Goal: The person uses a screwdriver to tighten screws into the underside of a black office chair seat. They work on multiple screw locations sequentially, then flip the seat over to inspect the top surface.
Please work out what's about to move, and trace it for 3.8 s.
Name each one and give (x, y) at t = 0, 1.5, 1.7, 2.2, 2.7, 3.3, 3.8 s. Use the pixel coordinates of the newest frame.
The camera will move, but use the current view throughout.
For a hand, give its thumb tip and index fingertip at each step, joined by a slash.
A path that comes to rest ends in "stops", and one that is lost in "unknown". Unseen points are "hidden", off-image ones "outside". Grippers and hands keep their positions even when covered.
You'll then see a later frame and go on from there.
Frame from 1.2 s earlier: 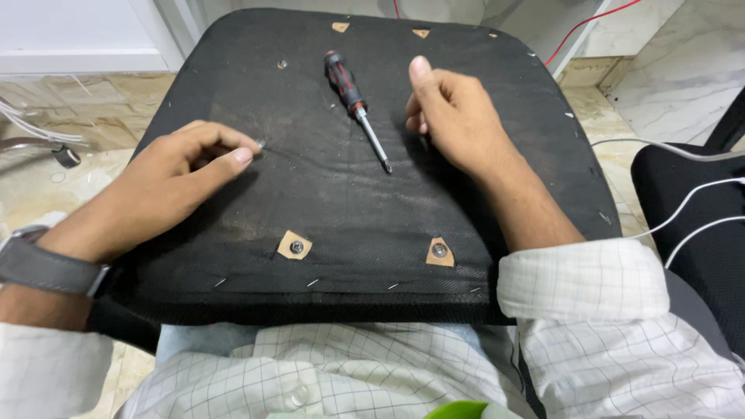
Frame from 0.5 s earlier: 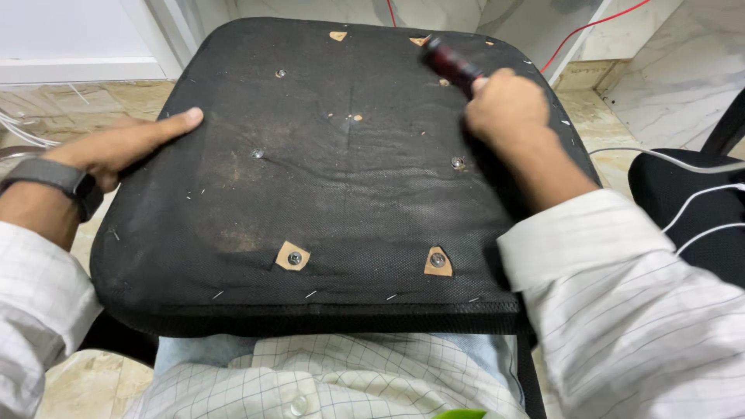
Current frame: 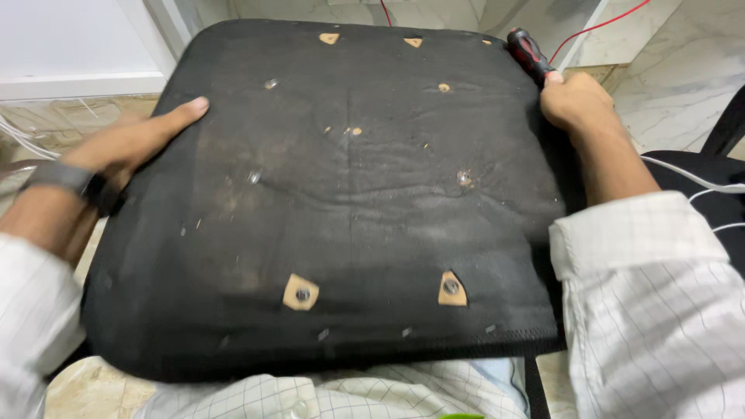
red and black screwdriver: (547, 79) (559, 34) (502, 74) (338, 129) (212, 28) (307, 105) (317, 101)
black office chair seat: (345, 189) (331, 162) (332, 182) (359, 177) stops
left hand: (202, 106)/(184, 137) (143, 76)/(136, 99) (179, 113)/(140, 134) (307, 151)/(299, 127) (213, 60)/(224, 100) (301, 130)/(265, 114) outside/(206, 107)
right hand: (555, 74)/(572, 95) (558, 38)/(555, 62) (511, 79)/(517, 90) (380, 128)/(389, 158) (387, 105)/(400, 122) (405, 75)/(432, 118) (503, 22)/(473, 123)

